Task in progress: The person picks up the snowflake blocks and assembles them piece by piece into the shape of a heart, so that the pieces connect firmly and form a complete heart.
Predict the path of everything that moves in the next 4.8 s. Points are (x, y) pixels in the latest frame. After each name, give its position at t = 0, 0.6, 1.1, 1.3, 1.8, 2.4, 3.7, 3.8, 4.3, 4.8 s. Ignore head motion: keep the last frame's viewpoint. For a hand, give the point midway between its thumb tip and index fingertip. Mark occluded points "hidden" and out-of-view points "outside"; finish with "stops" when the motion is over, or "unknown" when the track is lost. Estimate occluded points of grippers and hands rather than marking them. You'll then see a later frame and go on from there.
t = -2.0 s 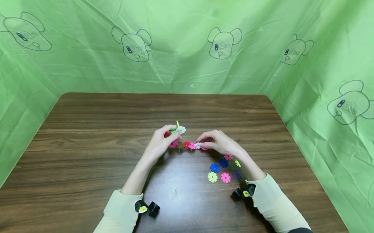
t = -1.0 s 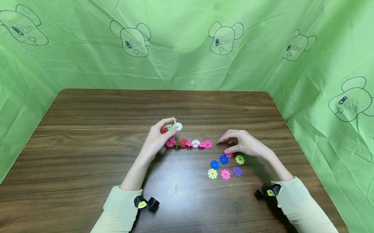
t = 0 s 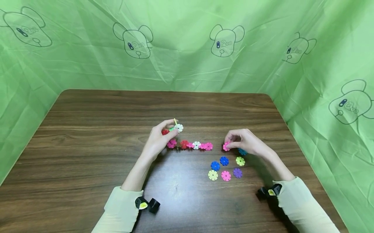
pink snowflake block: (227, 146) (208, 124) (184, 115) (179, 116) (175, 118) (175, 121) (170, 118) stops
right hand: (225, 147) (207, 122) (183, 113) (178, 113) (174, 116) (174, 120) (224, 131) (228, 134) (238, 147) (242, 150)

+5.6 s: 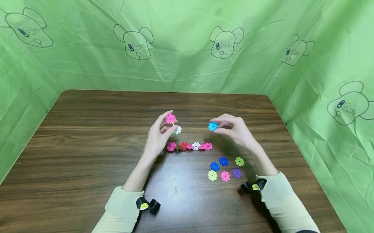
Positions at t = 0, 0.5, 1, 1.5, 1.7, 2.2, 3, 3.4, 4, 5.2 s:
light blue snowflake block: (213, 126) (193, 121) (186, 119) (185, 118) (185, 118) (183, 120) (183, 121) (182, 119) stops
right hand: (212, 127) (193, 121) (185, 119) (183, 118) (182, 118) (180, 121) (180, 120) (194, 121) (217, 141) (223, 159)

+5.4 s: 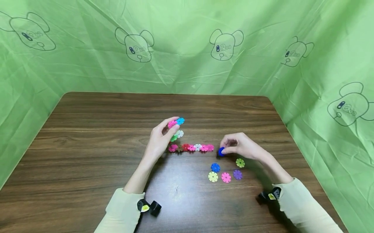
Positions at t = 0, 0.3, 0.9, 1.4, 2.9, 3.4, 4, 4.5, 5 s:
light blue snowflake block: (181, 121) (181, 122) (185, 126) stops
dark blue snowflake block: (221, 152) (213, 135) (196, 123) (197, 124) (192, 124) stops
left hand: (178, 122) (180, 123) (183, 127) stops
right hand: (221, 152) (212, 134) (196, 121) (196, 122) (201, 122) (219, 134) (235, 153) (239, 163) (239, 158)

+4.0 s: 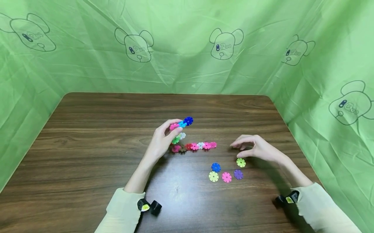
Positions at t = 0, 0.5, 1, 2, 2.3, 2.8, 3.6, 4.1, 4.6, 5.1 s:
multicolored snowflake block chain: (188, 147) (188, 147) (188, 147) (187, 147) (189, 148) (189, 148) (191, 152) stops
yellow snowflake block: (241, 162) (240, 163) (239, 157) (205, 124) (199, 122) (199, 121) (198, 123) (197, 123) (196, 122) (194, 124)
right hand: (234, 152) (239, 162) (239, 158) (203, 125) (197, 121) (197, 122) (195, 123) (195, 121) (194, 121) (192, 123)

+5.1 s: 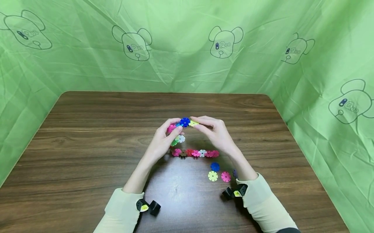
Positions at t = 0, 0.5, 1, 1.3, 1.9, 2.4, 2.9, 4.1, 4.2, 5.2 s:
multicolored snowflake block chain: (189, 153) (189, 153) (190, 154) (191, 155) (186, 151) (183, 147) stops
pink snowflake block: (171, 129) (171, 130) (169, 130) (169, 129) (167, 129) stops
light blue snowflake block: (178, 125) (178, 125) (176, 124) (175, 124) (173, 123) (169, 120) (169, 121) (170, 122) stops
dark blue snowflake block: (185, 122) (184, 122) (186, 124) (186, 125) (179, 120) (175, 117) (175, 117) (176, 118) (176, 118) (178, 121)
yellow snowflake block: (193, 124) (192, 124) (192, 126) (193, 126) (187, 121) (182, 117) (183, 118) (184, 119) (184, 119) (186, 122)
blue snowflake block: (215, 167) (215, 167) (215, 167) (215, 167) (215, 167) (215, 167) (215, 167) (213, 154) (211, 148) (197, 124)
left hand: (181, 124) (182, 121) (185, 123) (185, 124) (178, 119) (173, 115) (172, 116) (173, 117) (174, 118) (176, 122)
right hand: (191, 122) (189, 124) (190, 125) (190, 125) (199, 121) (212, 134) (216, 154) (211, 153) (209, 146) (197, 122)

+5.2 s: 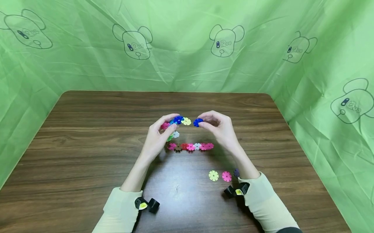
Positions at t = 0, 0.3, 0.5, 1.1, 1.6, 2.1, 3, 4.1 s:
pink snowflake block: (165, 126) (167, 126) (167, 127) (165, 130) (165, 131) (161, 129) (155, 128) (153, 128)
dark blue snowflake block: (178, 120) (180, 121) (181, 121) (178, 123) (177, 124) (173, 121) (165, 118) (160, 118)
yellow snowflake block: (186, 121) (187, 123) (187, 123) (186, 124) (186, 125) (182, 122) (173, 119) (169, 119)
blue snowflake block: (198, 122) (197, 122) (196, 123) (194, 124) (193, 124) (189, 121) (179, 118) (175, 117)
left hand: (176, 120) (178, 121) (178, 122) (182, 124) (182, 125) (177, 121) (168, 119) (165, 119)
right hand: (198, 121) (197, 121) (196, 121) (194, 124) (193, 125) (193, 122) (202, 147) (209, 177)

